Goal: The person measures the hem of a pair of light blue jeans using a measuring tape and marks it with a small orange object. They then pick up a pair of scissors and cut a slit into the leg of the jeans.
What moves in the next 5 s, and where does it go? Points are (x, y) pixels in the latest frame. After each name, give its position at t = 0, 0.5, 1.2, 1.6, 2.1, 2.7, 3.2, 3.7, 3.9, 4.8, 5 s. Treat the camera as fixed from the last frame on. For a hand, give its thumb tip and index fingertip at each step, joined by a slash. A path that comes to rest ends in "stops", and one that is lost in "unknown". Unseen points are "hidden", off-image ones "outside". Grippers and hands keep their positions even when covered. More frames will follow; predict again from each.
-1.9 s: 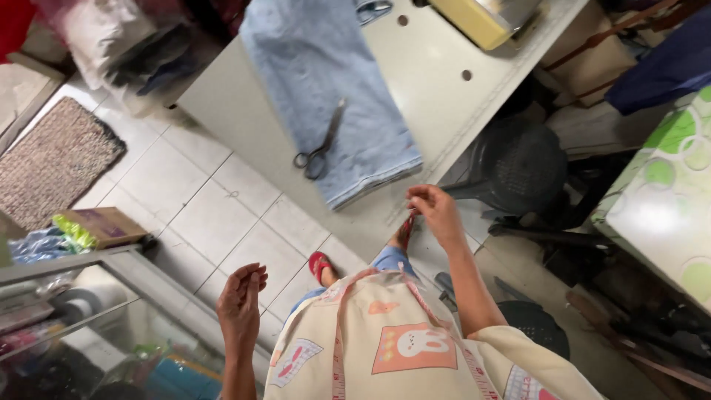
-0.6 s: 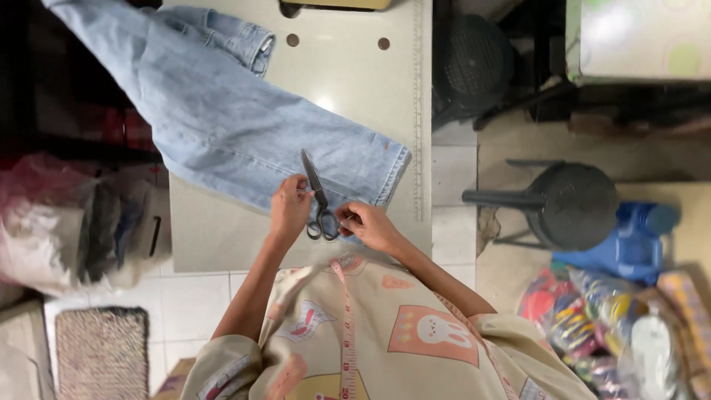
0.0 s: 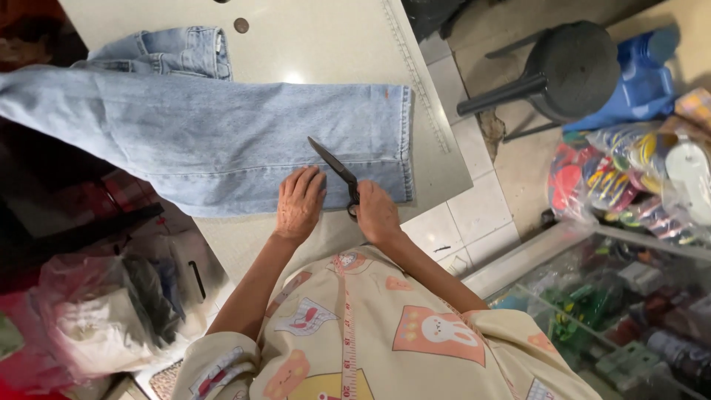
black metal scissors: (347, 180) (355, 190) (395, 243) (403, 265) (396, 240) (392, 233) stops
left hand: (323, 188)/(323, 174) (324, 188)/(324, 174) (338, 185)/(356, 165) (377, 192)/(382, 159) (379, 196)/(386, 166) (378, 196)/(382, 161) (378, 197)/(378, 158) (367, 184)/(363, 149) (367, 183)/(363, 149) (379, 196)/(379, 158) (379, 196)/(379, 158)
right hand: (356, 207)/(361, 192) (365, 216)/(368, 210) (395, 266)/(393, 267) (399, 285)/(399, 294) (390, 257)/(390, 267) (385, 251)/(386, 257) (390, 252)/(390, 260) (388, 250)/(390, 259) (389, 252)/(390, 259) (380, 253)/(388, 260) (381, 255)/(389, 262)

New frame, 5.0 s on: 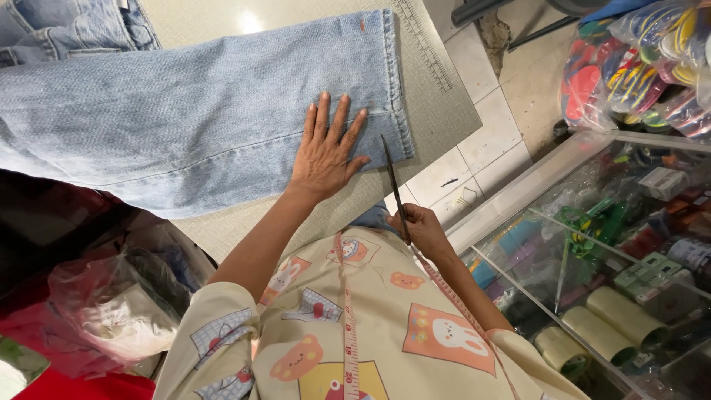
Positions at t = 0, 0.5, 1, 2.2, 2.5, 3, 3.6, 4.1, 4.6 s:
black metal scissors: (396, 193) (393, 181) (392, 186) (389, 169) (388, 169) (386, 161) (386, 151) (385, 153) (384, 145)
left hand: (373, 157)/(366, 111) (374, 160)/(363, 108) (374, 160)/(363, 108) (372, 161)/(354, 106) (372, 161)/(344, 104) (373, 161)/(343, 104) (374, 161)/(344, 102) (374, 158)/(345, 100) (365, 94)/(362, 48)
right hand: (385, 219)/(396, 224) (384, 207)/(390, 213) (380, 212)/(392, 218) (375, 196)/(390, 204) (376, 197)/(391, 205) (371, 188)/(386, 197) (371, 176)/(386, 187) (369, 181)/(386, 190) (370, 174)/(386, 186)

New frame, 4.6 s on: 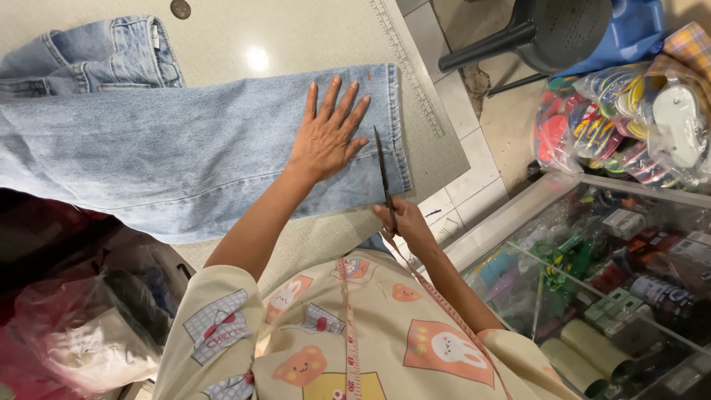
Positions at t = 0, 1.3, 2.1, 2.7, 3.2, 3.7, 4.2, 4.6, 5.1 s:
black metal scissors: (384, 182) (404, 231) (416, 249) (400, 214) (390, 200) (390, 200) (384, 198) (383, 188) (386, 183)
light blue denim hem strip: hidden hidden (395, 144) (396, 145) (396, 138) (394, 136) (396, 134) (393, 129) (393, 129)
left hand: (371, 137)/(370, 97) (370, 141)/(375, 110) (396, 172)/(401, 179) (399, 171)/(407, 171) (396, 168)/(404, 170) (392, 163)/(401, 164) (396, 166)/(409, 168) (369, 119)/(365, 82) (367, 124)/(366, 84)
right hand: (370, 208)/(385, 220) (401, 268)/(412, 274) (405, 278)/(417, 285) (385, 248)/(407, 250) (373, 228)/(393, 232) (372, 228)/(393, 235) (371, 215)/(386, 225) (391, 218)/(399, 224) (382, 202)/(396, 217)

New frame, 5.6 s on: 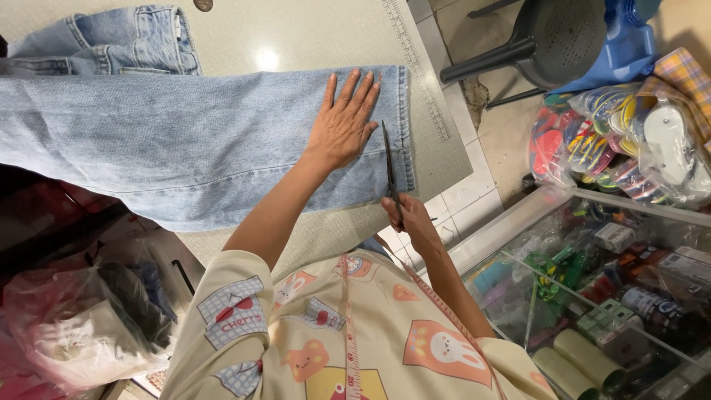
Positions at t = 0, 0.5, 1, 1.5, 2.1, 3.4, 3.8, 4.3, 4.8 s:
black metal scissors: (391, 179) (391, 179) (390, 175) (390, 176) (390, 169) stops
right hand: (382, 200)/(398, 214) (377, 206)/(391, 213) (380, 197)/(396, 210) (374, 201)/(392, 209) (374, 191)/(395, 204) (369, 192)/(384, 199) stops

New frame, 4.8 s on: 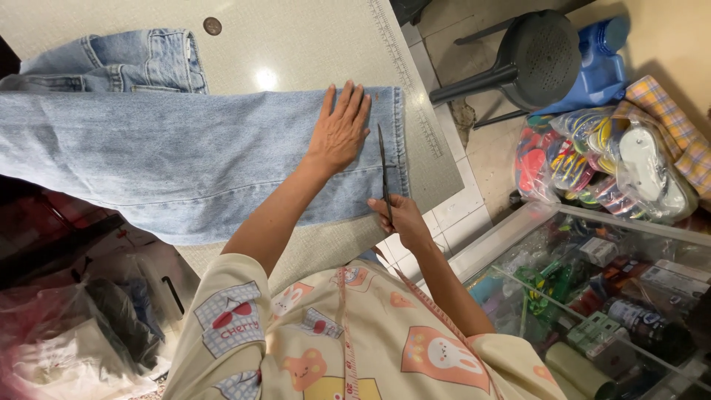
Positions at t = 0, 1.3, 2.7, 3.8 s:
black metal scissors: (384, 179) (384, 159) (382, 139) (382, 128)
right hand: (367, 200)/(381, 210) (367, 179)/(381, 190) (368, 154)/(381, 170) (365, 147)/(379, 159)

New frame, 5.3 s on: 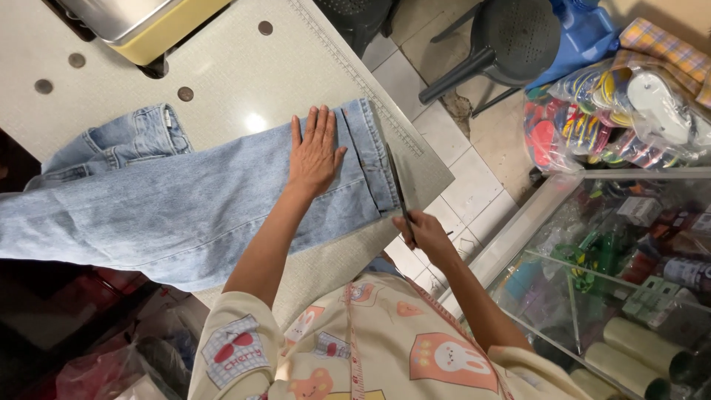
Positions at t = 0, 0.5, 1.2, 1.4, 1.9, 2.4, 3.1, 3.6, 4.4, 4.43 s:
black metal scissors: (401, 200) (432, 222) (401, 248) (401, 244) (399, 239) (384, 217) (373, 207) stops
light blue denim hem strip: (372, 156) (381, 139) (271, 183) (270, 181) (258, 186) stops
left hand: (346, 146)/(334, 113) (384, 163)/(387, 161) (276, 169)/(271, 154) (275, 164)/(272, 142) (362, 187)/(355, 151) (360, 184)/(351, 150) (359, 183)/(346, 150) stops
right hand: (392, 218)/(401, 231) (419, 245)/(424, 256) (399, 275)/(407, 282) (401, 267)/(408, 277) (404, 268)/(415, 277) (385, 238)/(392, 248) (364, 225)/(377, 236) (358, 229)/(374, 236) (354, 219)/(371, 227) (354, 220)/(371, 227)

